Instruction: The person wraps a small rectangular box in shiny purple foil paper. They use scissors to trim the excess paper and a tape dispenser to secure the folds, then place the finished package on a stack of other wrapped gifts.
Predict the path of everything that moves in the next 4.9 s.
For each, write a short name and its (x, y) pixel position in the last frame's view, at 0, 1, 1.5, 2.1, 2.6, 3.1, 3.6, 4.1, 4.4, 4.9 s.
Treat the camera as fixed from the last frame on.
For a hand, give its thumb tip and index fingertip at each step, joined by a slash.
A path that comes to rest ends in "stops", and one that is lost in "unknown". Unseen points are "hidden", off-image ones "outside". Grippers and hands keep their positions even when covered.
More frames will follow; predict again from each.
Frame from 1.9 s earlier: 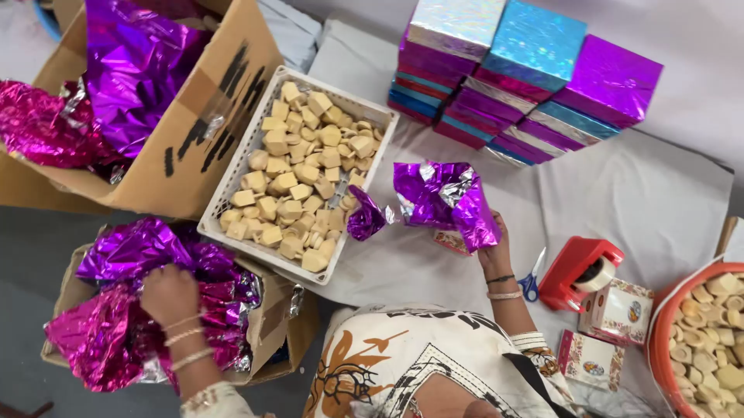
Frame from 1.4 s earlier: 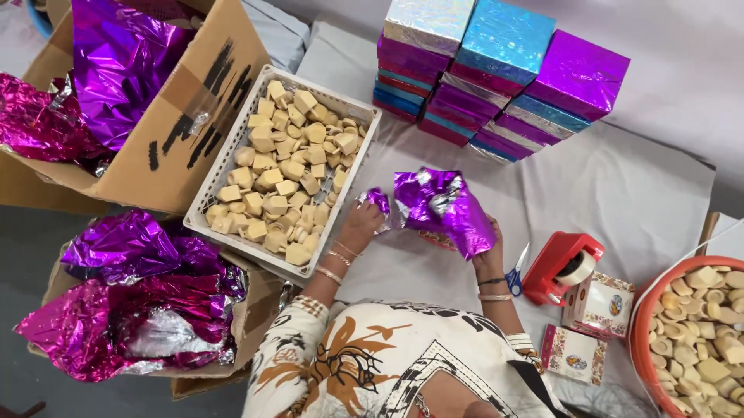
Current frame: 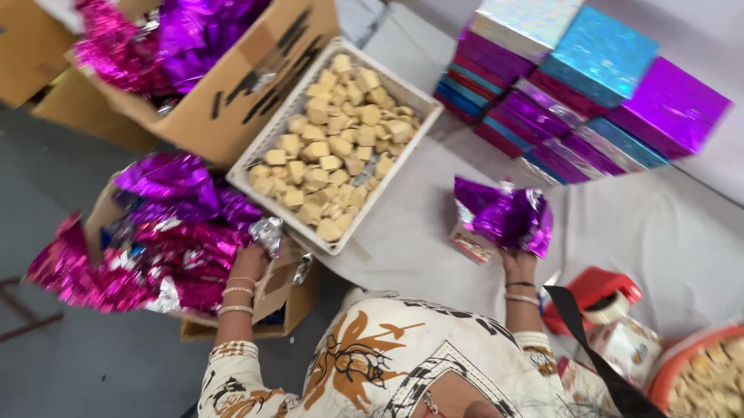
purple and silver foil sheet: (503, 216) (483, 224) (506, 215) (489, 223) (474, 211) (460, 217) (458, 214) (469, 230) (459, 223) (464, 225)
left hand: (263, 254)/(265, 249) (414, 232)/(409, 206) (462, 248)/(477, 241) (477, 232)/(473, 200) (438, 217)/(431, 191) (449, 226)/(461, 210) (452, 265)/(473, 263) (462, 265)/(485, 249) (451, 257)/(481, 256) (448, 264)/(468, 256)
right hand: (532, 229)/(521, 219) (513, 240)/(514, 234) (520, 233)/(521, 241) (501, 242)/(497, 245) (505, 265)/(510, 259) (492, 276)/(498, 272) (504, 243)/(522, 225) (490, 301)/(512, 292) (505, 277)/(508, 261) (511, 284)/(515, 278)

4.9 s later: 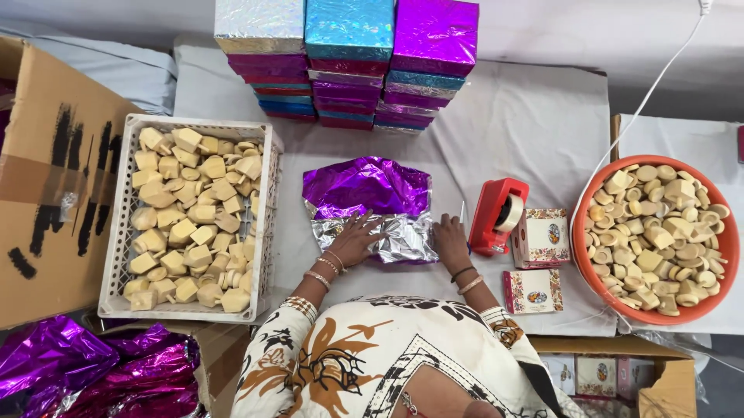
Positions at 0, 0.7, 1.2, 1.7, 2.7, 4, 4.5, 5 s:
purple and silver foil sheet: (369, 210) (363, 210) (366, 213) (363, 210) (363, 206) (360, 176) (347, 178) (345, 174)
left hand: (373, 254)/(387, 235) (364, 244)/(384, 222) (373, 248)/(380, 233) (388, 246)/(391, 231) (351, 227)/(349, 210) (297, 208)/(297, 187) (277, 206)/(278, 188) (275, 204)/(267, 199)
right hand: (435, 236)/(436, 228) (412, 206)/(414, 203) (406, 228)/(408, 219) (409, 215)/(407, 205) (423, 204)/(433, 193) (447, 200)/(443, 191) (427, 206)/(423, 188) (430, 199)/(433, 193)

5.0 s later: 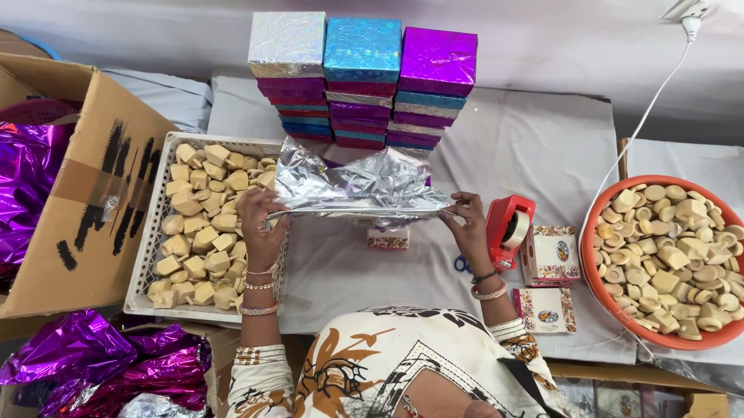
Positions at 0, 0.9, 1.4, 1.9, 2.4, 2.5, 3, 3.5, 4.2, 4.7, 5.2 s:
purple and silver foil sheet: (358, 189) (372, 206) (364, 212) (359, 176) (346, 197) (347, 193) (346, 191) (342, 172) (324, 202) (314, 223) (287, 221)
left hand: (292, 215)/(285, 209) (313, 185)/(309, 182) (291, 186)/(281, 179) (280, 196)/(284, 189) (269, 212)/(275, 191) (263, 206)/(274, 191) (271, 205)/(294, 189) (283, 194)/(283, 185) (254, 188)/(249, 181) (274, 218)/(263, 215) (269, 229)/(278, 219)
right hand: (440, 216)/(444, 210) (451, 183)/(448, 189) (458, 185)/(460, 187) (453, 192)/(448, 186) (418, 214)/(424, 200) (417, 216)/(423, 201) (418, 199)/(422, 199) (418, 202)/(424, 195) (414, 218)/(409, 213) (382, 226)/(389, 216) (364, 240)/(365, 225)

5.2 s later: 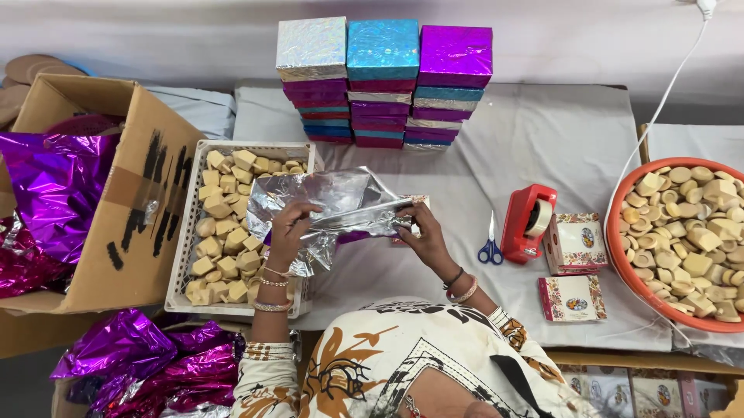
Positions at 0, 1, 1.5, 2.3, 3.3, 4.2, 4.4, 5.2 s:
purple and silver foil sheet: (325, 214) (335, 217) (339, 222) (364, 230) (320, 225) (320, 257) stops
blue-handled scissors: (491, 243) (491, 243) (491, 243) (491, 243) (495, 240) (413, 260) (413, 259) (406, 258)
left hand: (309, 222)/(317, 212) (369, 244)/(363, 221) (369, 234)/(358, 229) (378, 240)/(380, 232) (354, 254)/(362, 246) (336, 263)/(339, 256) (336, 264)/(340, 256) (348, 260)/(353, 253)
right hand: (399, 230)/(400, 215) (402, 239)/(402, 215) (392, 238)/(395, 217) (417, 238)/(423, 235) (492, 254)/(495, 242) (449, 269)/(417, 266) (443, 266)/(416, 262) (437, 264)/(410, 260)

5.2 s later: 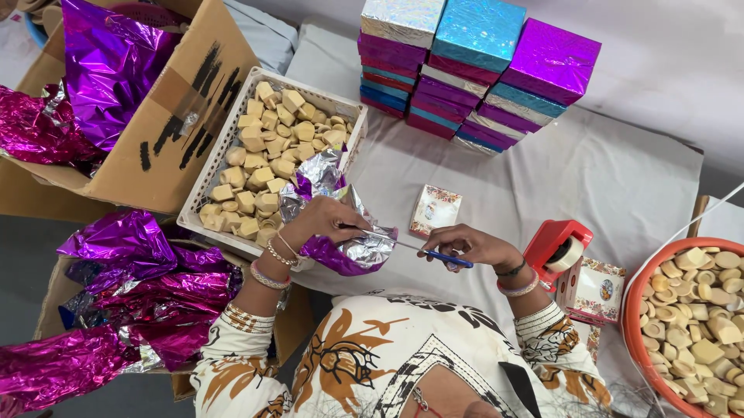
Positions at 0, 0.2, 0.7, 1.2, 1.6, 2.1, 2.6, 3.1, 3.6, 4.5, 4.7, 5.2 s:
purple and silver foil sheet: (334, 221) (336, 217) (344, 213) (347, 222) (352, 217) (358, 217) (360, 214) (360, 212) (362, 218) (372, 220) (368, 222) (373, 228)
left hand: (362, 234)/(368, 229) (363, 234)/(368, 228) (374, 238)/(379, 232) (380, 240)/(373, 229) (382, 240)/(376, 227) (383, 241)/(378, 223) (381, 236)/(378, 225) (383, 235)/(381, 226) (381, 240)/(386, 212) (383, 243)/(394, 216) (383, 243)/(393, 216) (384, 251)/(385, 220)

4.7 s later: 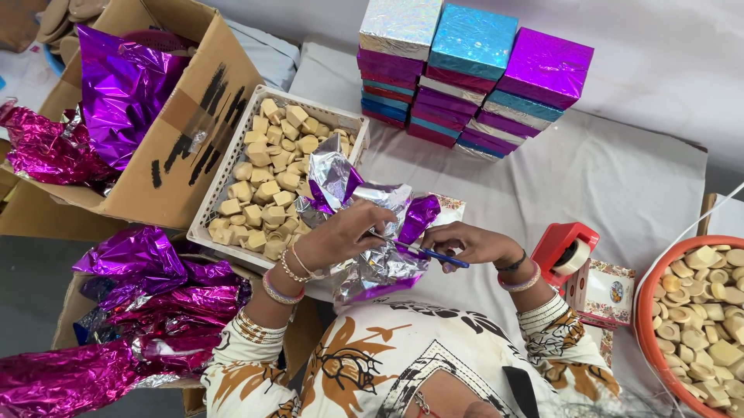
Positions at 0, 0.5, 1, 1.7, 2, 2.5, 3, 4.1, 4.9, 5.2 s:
purple and silver foil sheet: (369, 225) (374, 231) (360, 228) (356, 234) (349, 241) (361, 232) (366, 227) (384, 192) (390, 187) (387, 186)
blue-handled scissors: (423, 251) (421, 250) (419, 253) (421, 249) (419, 249) (423, 242) (424, 238) stops
left hand: (384, 246)/(393, 219) (385, 253)/(385, 222) (367, 249)/(359, 229) (364, 248)/(369, 226) (365, 245)/(368, 236) (379, 245)/(388, 218) (389, 233)/(394, 221) (382, 222)/(398, 206) (376, 224)/(383, 195) (372, 215)/(377, 205)
right hand: (441, 272)/(424, 257) (439, 269)/(421, 255) (439, 274)/(421, 260) (442, 270)/(421, 254) (441, 272)/(419, 259) (442, 266)/(423, 251) (442, 261)/(423, 246) (446, 261)/(424, 246) (441, 258)/(423, 239) (439, 259)/(422, 239)

